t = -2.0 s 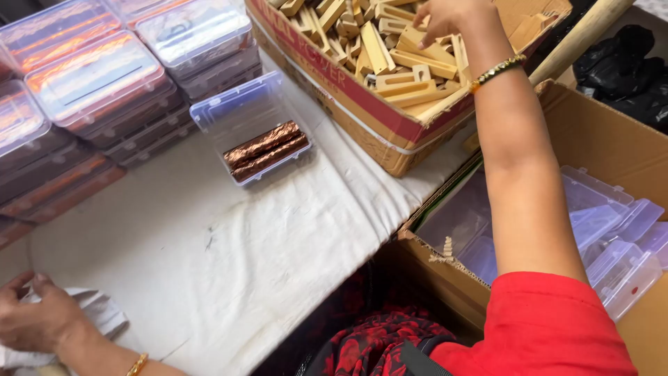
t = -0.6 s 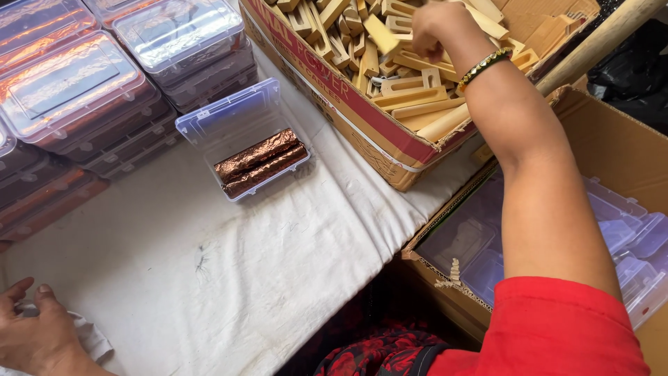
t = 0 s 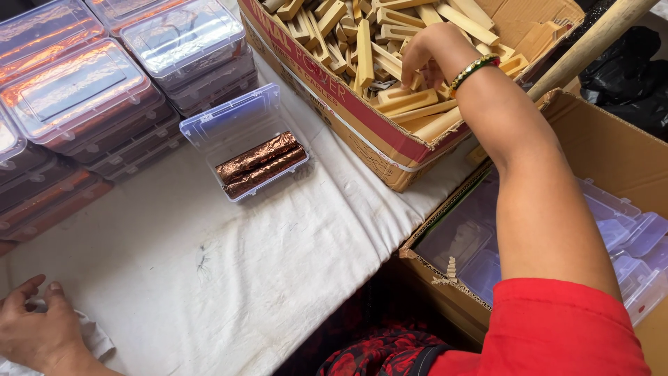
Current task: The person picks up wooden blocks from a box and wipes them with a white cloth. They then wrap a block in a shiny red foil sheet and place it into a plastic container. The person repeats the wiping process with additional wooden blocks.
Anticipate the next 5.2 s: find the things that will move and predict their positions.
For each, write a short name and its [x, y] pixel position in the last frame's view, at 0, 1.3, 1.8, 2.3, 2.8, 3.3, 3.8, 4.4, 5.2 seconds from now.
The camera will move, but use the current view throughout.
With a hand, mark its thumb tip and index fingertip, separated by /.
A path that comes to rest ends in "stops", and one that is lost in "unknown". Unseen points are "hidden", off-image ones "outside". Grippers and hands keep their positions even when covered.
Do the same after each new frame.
white cloth: [83, 334] [83, 334] [83, 334] [83, 334] [83, 334] [86, 318] [114, 261] [127, 252] [145, 219]
long slotted wooden block: hidden outside [52, 357] [72, 366] [95, 374] outside stops
left hand: [57, 304]/[44, 294] [115, 292]/[111, 260] [107, 280]/[77, 263] [150, 265]/[127, 247] [131, 260]/[113, 246] [52, 327]/[49, 321] [63, 283]/[45, 274] [47, 317]/outside [125, 254]/[79, 232]
right hand: [404, 88]/[420, 79] [148, 232]/[125, 234] [168, 255]/[159, 234] [159, 268]/[145, 229] [154, 271]/[165, 261] [145, 255]/[137, 243] [160, 242]/[133, 244] [166, 228]/[142, 209] [147, 238]/[128, 231]

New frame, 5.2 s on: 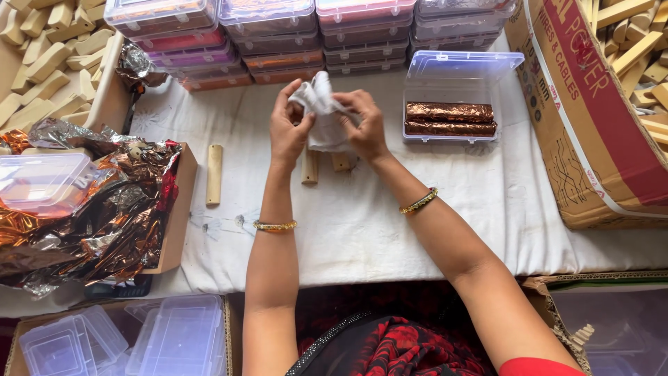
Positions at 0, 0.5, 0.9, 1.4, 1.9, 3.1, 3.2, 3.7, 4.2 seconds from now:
white cloth: [322, 110] [337, 92] [307, 114] [320, 137] [323, 140] [297, 109] [297, 112] [318, 112] [306, 156]
long slotted wooden block: [310, 162] [310, 162] [301, 149] [296, 150] [310, 142] [284, 140] [283, 141] [269, 140] [255, 138]
long slotted wooden block: [340, 157] [340, 157] [324, 148] [327, 137] [337, 130] [314, 143] [314, 141] [304, 138] [303, 125]
left hand: [317, 114]/[302, 81] [343, 177]/[341, 157] [351, 199]/[341, 160] [347, 203]/[347, 167] [347, 208]/[345, 170] [364, 210]/[342, 175] [363, 210]/[341, 175] [361, 206]/[342, 174] [362, 208]/[342, 181]
right hand: [337, 111]/[332, 97] [357, 103]/[339, 88] [330, 130]/[301, 116] [341, 151]/[319, 139] [346, 156]/[327, 147] [304, 126]/[293, 110] [308, 127]/[296, 117] [333, 127]/[318, 107] [321, 170]/[304, 164]

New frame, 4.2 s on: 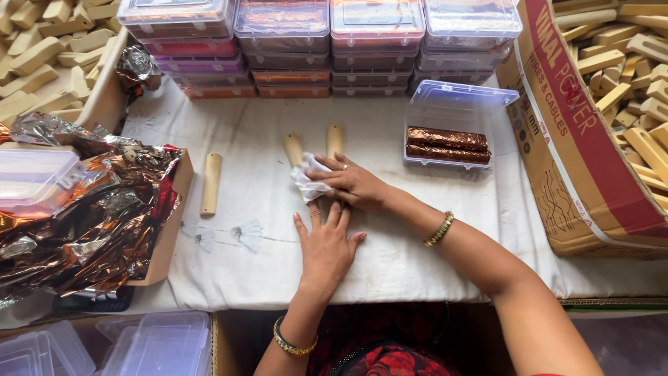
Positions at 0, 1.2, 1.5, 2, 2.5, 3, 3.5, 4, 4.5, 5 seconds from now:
white cloth: [310, 179] [298, 159] [315, 143] [328, 136] [347, 116] [366, 102] [294, 158] [297, 141] [295, 117] [293, 149]
long slotted wooden block: [300, 165] [309, 183] [309, 187] [310, 183] [314, 187] [309, 139] [301, 143] [303, 162] [301, 153] [301, 161]
long slotted wooden block: [335, 155] [332, 184] [335, 183] [341, 179] [342, 175] [333, 141] [322, 143] [317, 162] stops
left hand: [365, 234]/[346, 206] [357, 233]/[344, 211] [357, 231]/[343, 208] [339, 227]/[342, 206] [312, 183]/[348, 158] [326, 165]/[303, 137] [332, 211]/[320, 181] [317, 198]/[324, 178] [320, 198]/[323, 177] [328, 199]/[323, 183]
right hand: [326, 194]/[309, 187] [323, 168]/[292, 159] [329, 152]/[315, 142] [342, 149]/[329, 137] [354, 120]/[345, 122] [370, 109]/[362, 107] [310, 171]/[293, 160] [299, 150]/[290, 140] [302, 132]/[297, 109] [300, 161]/[287, 155]

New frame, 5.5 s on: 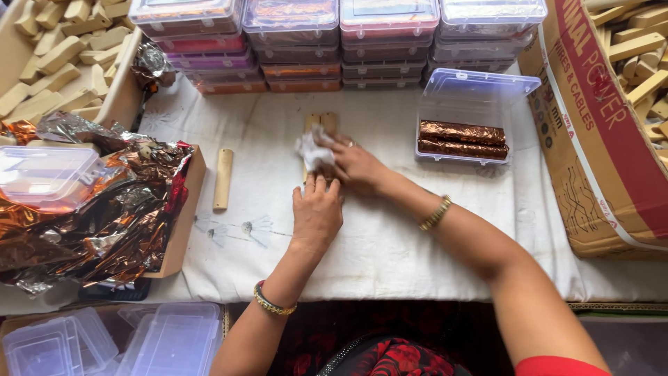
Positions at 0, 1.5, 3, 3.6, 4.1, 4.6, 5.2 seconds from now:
white cloth: [315, 151] [313, 106] [321, 91] [291, 122] [298, 108] [294, 130] [337, 80]
long slotted wooden block: [311, 148] [310, 146] hidden [260, 107] [283, 101] [245, 113] [332, 115]
long slotted wooden block: [329, 146] [315, 143] stops
left hand: [341, 197]/[335, 182] [318, 156]/[312, 134] [315, 118]/[313, 101] [281, 119]/[256, 96] [286, 116]/[267, 91] [262, 119]/[227, 104] [338, 127]/[344, 110]
right hand: [329, 164]/[316, 148] [322, 106]/[324, 118] [322, 109]/[323, 92] [298, 143]/[292, 137] [297, 141]/[297, 129] [301, 149]/[299, 133] [340, 102]/[351, 69]

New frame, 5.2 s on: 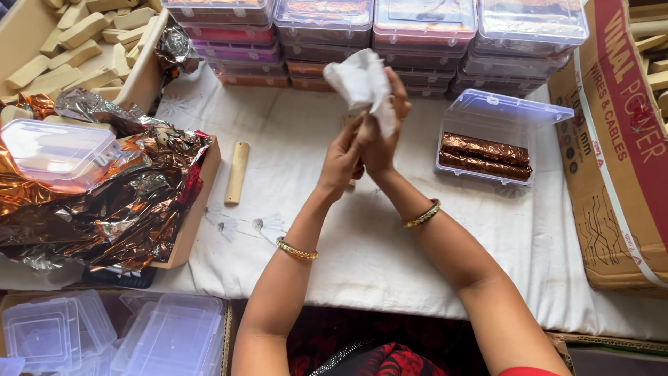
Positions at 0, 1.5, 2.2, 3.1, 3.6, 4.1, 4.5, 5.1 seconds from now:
white cloth: [362, 86] [358, 107] [322, 140] [372, 105] [351, 101] [298, 141] [319, 120] [382, 92]
long slotted wooden block: [353, 120] hidden [293, 115] [270, 144] stops
long slotted wooden block: [351, 172] [351, 172] [351, 172] [345, 143] [342, 135] [252, 117] [297, 108] [346, 124]
left hand: [357, 133]/[364, 115] [349, 131]/[355, 115] [286, 114]/[277, 100] [338, 161]/[324, 121] [338, 145]/[338, 113] [269, 117]/[268, 95] [307, 128]/[315, 101] [362, 141]/[357, 109]
right hand: [363, 109]/[377, 76] [358, 112]/[365, 86] [314, 152]/[315, 145] [370, 105]/[371, 96] [355, 115]/[359, 99] [304, 152]/[289, 139] [310, 139]/[304, 110] [383, 93]/[369, 89]

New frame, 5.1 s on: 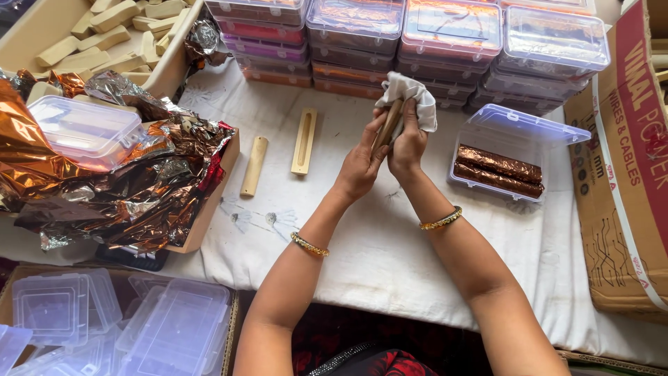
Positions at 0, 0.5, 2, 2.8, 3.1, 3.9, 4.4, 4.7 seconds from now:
white cloth: [411, 98] [325, 150] [333, 147] [400, 122] [363, 139] [391, 111] [356, 141] [434, 106]
long slotted wooden block: [387, 127] [290, 118] [293, 120] [368, 152] [362, 115] [375, 114] [349, 113] [409, 141]
left hand: [386, 146]/[384, 113] [280, 119]/[289, 101] [272, 121]/[294, 106] [363, 149]/[373, 127] [344, 125]/[354, 113] [371, 144]/[364, 107] [343, 127]/[342, 109] [387, 170]/[399, 137]
right hand: [412, 100]/[398, 94] [323, 167]/[314, 143] [329, 164]/[325, 141] [398, 122]/[394, 117] [351, 139]/[339, 121] [393, 125]/[389, 107] [345, 152]/[351, 108] [424, 100]/[428, 84]

